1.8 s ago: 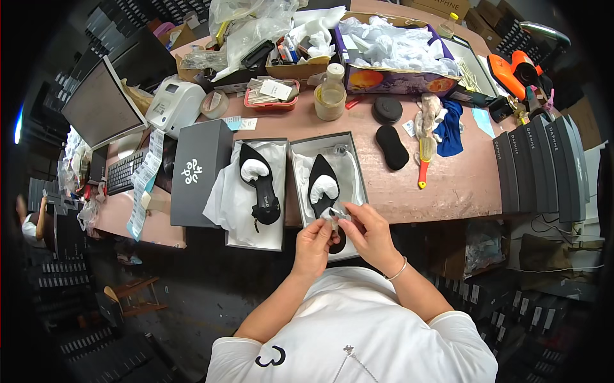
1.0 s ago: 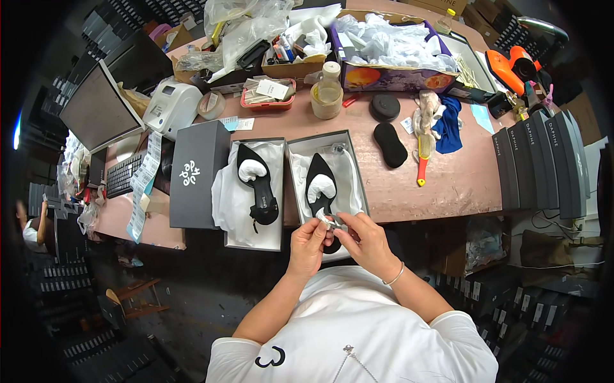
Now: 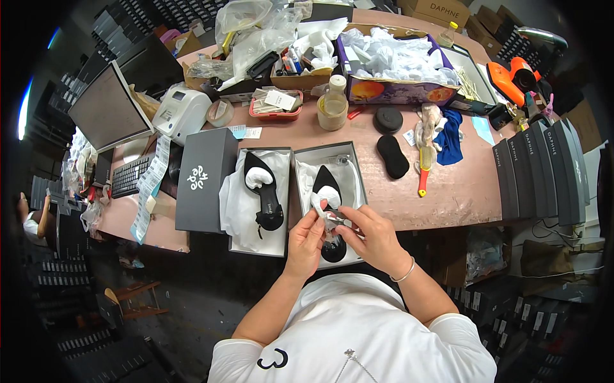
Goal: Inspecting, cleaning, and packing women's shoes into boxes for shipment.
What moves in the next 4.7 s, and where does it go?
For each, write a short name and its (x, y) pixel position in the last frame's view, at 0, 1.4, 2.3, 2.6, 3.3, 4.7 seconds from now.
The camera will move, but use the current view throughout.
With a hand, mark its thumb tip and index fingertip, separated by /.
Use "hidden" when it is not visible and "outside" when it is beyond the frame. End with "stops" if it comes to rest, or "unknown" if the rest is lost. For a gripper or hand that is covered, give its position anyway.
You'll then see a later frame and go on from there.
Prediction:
black high-heel shoe with chain strap: (327, 199) (328, 199) (327, 199) (327, 199) (328, 202) (332, 212)
small metal thread snips: (339, 220) (341, 225) (336, 223) (333, 225) (356, 200) (382, 164)
white paper strap wrapping: (320, 209) (321, 215) (317, 218) (316, 221) (316, 212) (355, 218)
left hand: (321, 219)/(325, 200) (328, 229)/(328, 211) (318, 226)/(327, 214) (321, 229)/(329, 226) (313, 222)/(328, 218) (319, 216)/(324, 223)
right hand: (340, 230)/(343, 211) (344, 236)/(345, 217) (336, 233)/(339, 212) (336, 236)/(337, 214) (344, 205)/(340, 194) (369, 172)/(370, 181)

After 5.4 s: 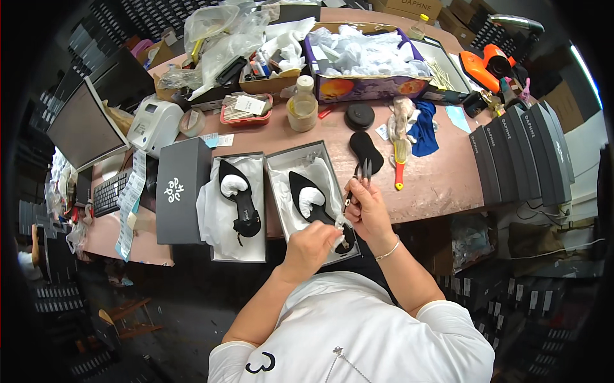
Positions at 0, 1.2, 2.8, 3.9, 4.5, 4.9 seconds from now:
black high-heel shoe with chain strap: (315, 208) (315, 208) (316, 204) (316, 204) (239, 182) (222, 200)
small metal thread snips: (365, 174) (327, 231) (363, 160) stops
white paper strap wrapping: (340, 228) hidden (337, 212) hidden hidden hidden
left hand: (338, 234)/(333, 235) (316, 257)/(311, 255) (335, 213)/(338, 204) (312, 244)/(317, 223) (234, 167)/(247, 153) (181, 178)/(200, 168)
right hand: (354, 179)/(351, 188) (331, 238)/(328, 229) (357, 184)/(333, 181) (381, 235)/(382, 218) (338, 242)/(336, 236) (352, 249)/(350, 237)

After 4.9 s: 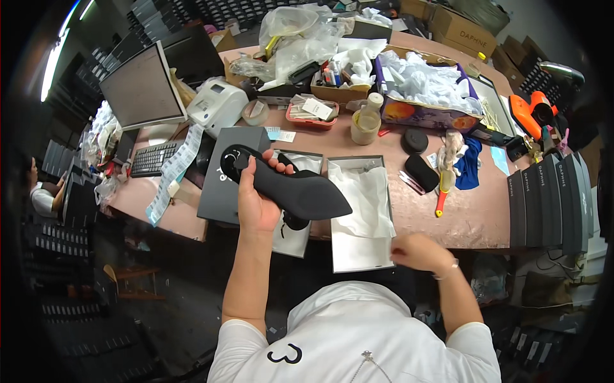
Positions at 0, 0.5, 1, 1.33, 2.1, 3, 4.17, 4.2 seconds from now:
black high-heel shoe with chain strap: (286, 187) (404, 205) (342, 221) (352, 201) (358, 211) stops
black high-heel shoe with buckle strap: (296, 218) (296, 218) (296, 218) (296, 218) (327, 222) (346, 214) (341, 247) (335, 246)
yellow and red brush: (444, 191) (444, 191) (444, 191) (444, 191) (444, 191) (442, 191) (426, 160) (386, 179)
left hand: (252, 157)/(272, 152) (339, 232)/(339, 215) (337, 221)/(338, 208) (332, 212)/(330, 194) (332, 242)/(329, 214) (354, 224)/(359, 207) (344, 254)/(347, 241) (344, 251)/(346, 233)
right hand: (388, 261)/(389, 250) (375, 234)/(381, 213) (363, 233)/(361, 219) (352, 267)/(364, 212) (356, 236)/(381, 184) (440, 198)/(451, 184) (418, 197)/(414, 185) (410, 208)/(404, 194)

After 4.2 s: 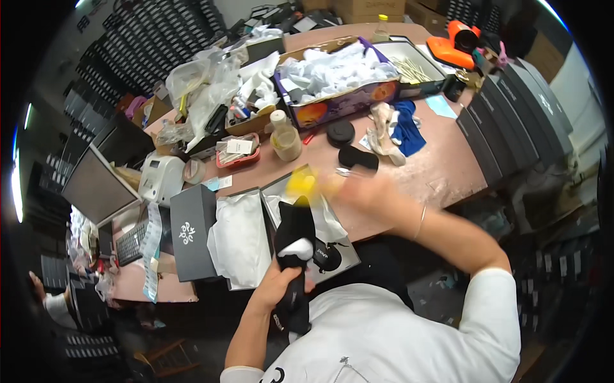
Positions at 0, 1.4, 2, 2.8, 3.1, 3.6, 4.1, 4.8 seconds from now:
black high-heel shoe with buckle strap: (294, 263) (271, 257) (263, 260) (259, 265) (261, 276) (261, 274) (266, 257) (250, 250)
yellow and red brush: (309, 186) (300, 186) (283, 205) (286, 250) (266, 267) (289, 254) (279, 203) (285, 198)
left hand: (302, 266)/(301, 247) (261, 266)/(250, 243) (257, 268)/(253, 249) (220, 254)/(250, 230) (230, 259)/(262, 240) (277, 272)/(284, 264) (289, 283)/(290, 271) (271, 274)/(266, 257)
right hand: (345, 202)/(333, 192) (311, 245)/(296, 232) (299, 232)/(296, 207) (310, 272)/(295, 242) (303, 276)/(283, 261) (327, 264)/(305, 250) (310, 233)/(286, 219) (310, 221)/(298, 205)

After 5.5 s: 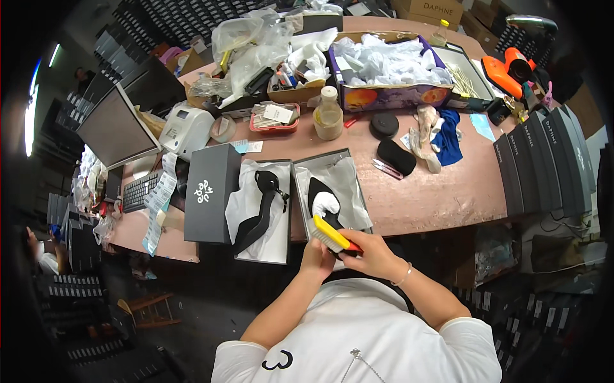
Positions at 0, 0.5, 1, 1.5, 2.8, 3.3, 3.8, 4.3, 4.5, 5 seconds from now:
black high-heel shoe with chain strap: (326, 211) (347, 216) (316, 247) (311, 245) (333, 228) (324, 230) (315, 220) (288, 217) (291, 213) (305, 188)
yellow and red brush: (335, 237) (323, 212) (322, 210) (327, 201) (377, 189) (364, 184) (354, 190) (381, 182) (366, 168) (358, 157)
left hand: (323, 228)/(331, 224) (326, 223)/(330, 221) (298, 229)/(315, 251) (310, 234)/(329, 227) (294, 235)/(264, 201) (335, 241)/(335, 225) (332, 243)/(334, 224) (264, 181)/(279, 167) (260, 175)/(275, 167) (273, 189)/(303, 180)
right hand: (344, 260)/(335, 233) (376, 206)/(369, 194) (366, 202)/(360, 194) (368, 194)/(359, 187) (340, 223)/(338, 207) (388, 219)/(381, 188) (384, 198)/(382, 179) (385, 198)/(387, 187) (364, 205)/(368, 178) (388, 165)/(392, 140)

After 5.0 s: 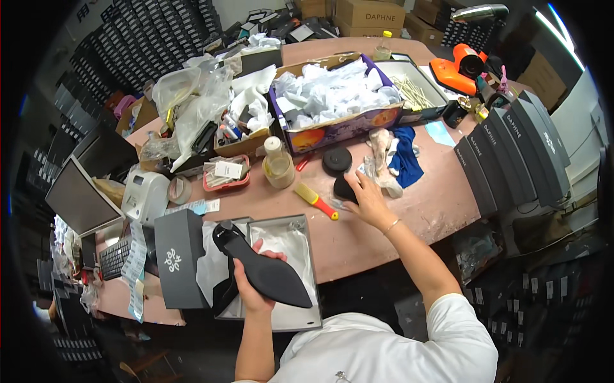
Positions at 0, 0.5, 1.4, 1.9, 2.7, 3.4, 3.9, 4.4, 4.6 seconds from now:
black high-heel shoe with chain strap: (259, 268) (246, 240) (264, 303) (257, 305) (260, 279) stops
black high-heel shoe with buckle strap: (224, 289) (224, 289) (224, 289) (224, 289) (231, 270) (276, 276) (262, 284) (272, 288) (258, 281)
black oblong sponge: (345, 188) (334, 161) (283, 297) (290, 314) (344, 157) (260, 279) (296, 331) (257, 276) (260, 312)
left hand: (234, 259)/(262, 242) (230, 235)/(258, 218) (250, 280)/(281, 273) (236, 281)/(274, 278) (239, 268)/(235, 270) (241, 264)/(254, 248) (231, 273)/(247, 258) (242, 293)/(266, 265) (230, 295)/(263, 270)
right hand: (346, 204)/(346, 179) (338, 172)/(335, 155) (290, 303)/(283, 297) (299, 314)/(286, 310) (348, 166)/(350, 151) (277, 296)/(270, 289) (294, 328)/(291, 324) (265, 285)/(264, 277) (273, 317)/(266, 310)

